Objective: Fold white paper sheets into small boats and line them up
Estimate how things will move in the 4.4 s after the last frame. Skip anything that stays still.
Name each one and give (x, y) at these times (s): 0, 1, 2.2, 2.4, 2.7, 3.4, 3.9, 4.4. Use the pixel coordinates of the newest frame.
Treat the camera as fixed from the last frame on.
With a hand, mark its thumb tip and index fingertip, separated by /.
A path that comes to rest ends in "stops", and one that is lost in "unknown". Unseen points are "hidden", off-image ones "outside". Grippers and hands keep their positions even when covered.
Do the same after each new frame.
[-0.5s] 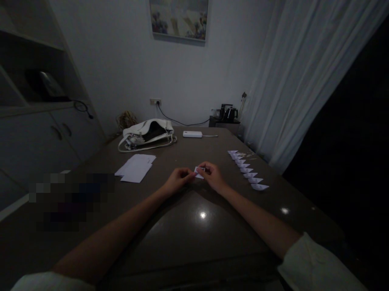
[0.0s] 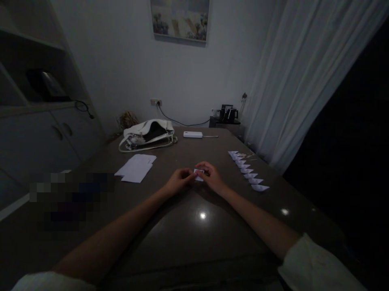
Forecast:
right hand: (196, 171)/(196, 168) (199, 167)/(201, 173) (193, 176)/(194, 181) (193, 176)/(193, 179) (191, 177)/(194, 183) (194, 172)/(194, 176) (191, 179)/(194, 185) (196, 172)/(198, 177)

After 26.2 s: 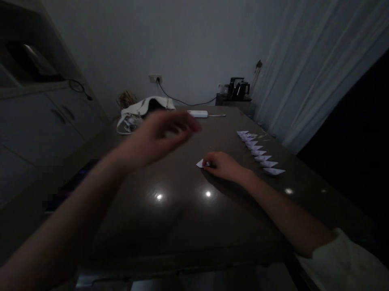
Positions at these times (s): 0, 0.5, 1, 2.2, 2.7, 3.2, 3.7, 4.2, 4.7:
left hand: (192, 143)/(195, 140) (196, 170)/(196, 170) (195, 164)/(194, 166) (196, 161)/(195, 164) (197, 163)/(193, 166) (197, 165)/(192, 167) (196, 164)/(198, 163) (195, 161)/(195, 166) (195, 161)/(192, 163)
right hand: (207, 167)/(204, 166) (201, 170)/(199, 170) (198, 163)/(198, 164) (197, 163)/(202, 165) (197, 163)/(202, 165) (197, 164)/(202, 165) (197, 162)/(200, 162) (197, 164)/(198, 162) (198, 160)/(204, 160)

